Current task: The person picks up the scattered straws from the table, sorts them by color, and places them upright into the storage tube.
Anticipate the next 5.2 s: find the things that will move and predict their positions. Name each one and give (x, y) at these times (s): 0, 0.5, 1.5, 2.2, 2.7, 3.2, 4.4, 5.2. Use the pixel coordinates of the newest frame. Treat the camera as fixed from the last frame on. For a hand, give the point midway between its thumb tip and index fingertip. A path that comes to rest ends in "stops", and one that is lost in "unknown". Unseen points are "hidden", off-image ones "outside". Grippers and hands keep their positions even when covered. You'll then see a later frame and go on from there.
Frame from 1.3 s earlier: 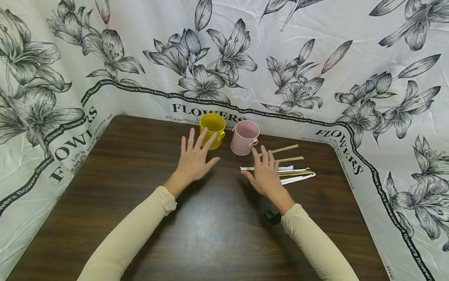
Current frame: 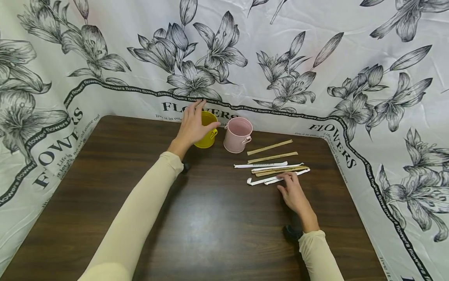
white wrapped straw with bent end: (270, 180) (272, 183) (276, 179) (280, 144) (258, 121) (242, 114) (217, 125) (217, 125)
right hand: (274, 182) (274, 184) (274, 180) (265, 149) (248, 120) (234, 112) (238, 139) (269, 178)

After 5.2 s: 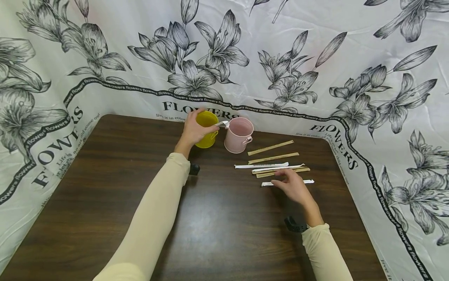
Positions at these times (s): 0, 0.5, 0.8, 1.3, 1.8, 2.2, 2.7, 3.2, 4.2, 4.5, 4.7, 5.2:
white wrapped straw: (288, 183) (288, 183) (287, 185) (282, 186) (267, 168) (261, 131) (237, 110) (225, 115) (220, 122) stops
right hand: (270, 179) (268, 184) (268, 187) (261, 185) (264, 158) (271, 128) (246, 104) (231, 107) (259, 156) (261, 165) (259, 166) (255, 166)

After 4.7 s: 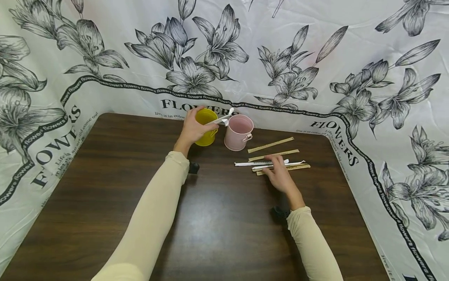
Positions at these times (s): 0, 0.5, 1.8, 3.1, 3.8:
white wrapped straw with print: (261, 163) (262, 163) (271, 141) (228, 108) (218, 116)
right hand: (259, 163) (256, 164) (261, 145) (221, 106) (237, 113)

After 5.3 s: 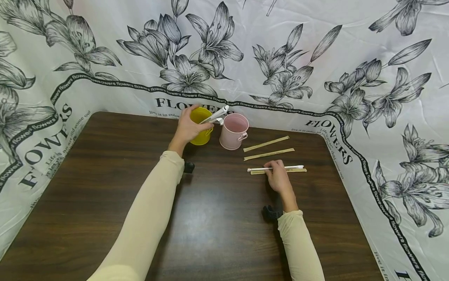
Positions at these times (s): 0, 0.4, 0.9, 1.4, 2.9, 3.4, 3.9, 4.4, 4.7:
white wrapped straw: (276, 168) (277, 169) (273, 161) (266, 142) (215, 116) stops
left hand: (201, 114) (201, 114) (201, 114) (201, 114) (200, 114) (200, 114) (213, 113) (255, 133) (245, 122)
right hand: (261, 169) (261, 170) (262, 160) (264, 138) (216, 107) (250, 145) (267, 168) (265, 171) (266, 173)

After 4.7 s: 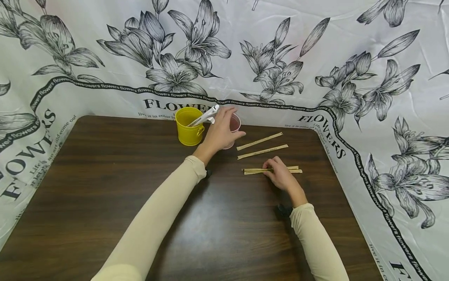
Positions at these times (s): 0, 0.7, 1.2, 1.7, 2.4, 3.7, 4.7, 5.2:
thin brown wrapped straw: (270, 169) (271, 169) (269, 156) (268, 136) (253, 118) (242, 125) stops
brown wrapped straw: (274, 172) (274, 172) (274, 172) (274, 172) (274, 172) (274, 172) (269, 171) (267, 155)
left hand: (236, 121) (226, 117) stops
right hand: (259, 172) (260, 171) (260, 157) (264, 132) (250, 115) (254, 169) (250, 173) (253, 153)

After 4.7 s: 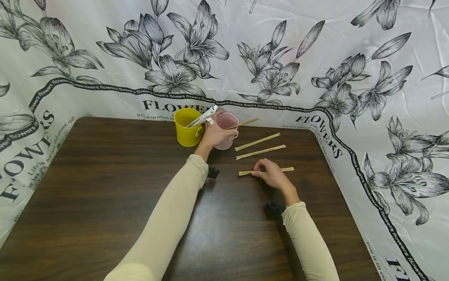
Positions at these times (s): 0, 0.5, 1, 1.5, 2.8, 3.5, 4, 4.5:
brown wrapped straw: (267, 171) (265, 155) (271, 131) (257, 116) (242, 125) stops
brown wrapped straw: (261, 151) (261, 151) (261, 151) (261, 151) (261, 151) (261, 151) (261, 164) (265, 158)
right hand: (249, 173) (251, 153) (274, 126) (262, 109) (262, 146) (253, 156) (252, 167) (257, 157)

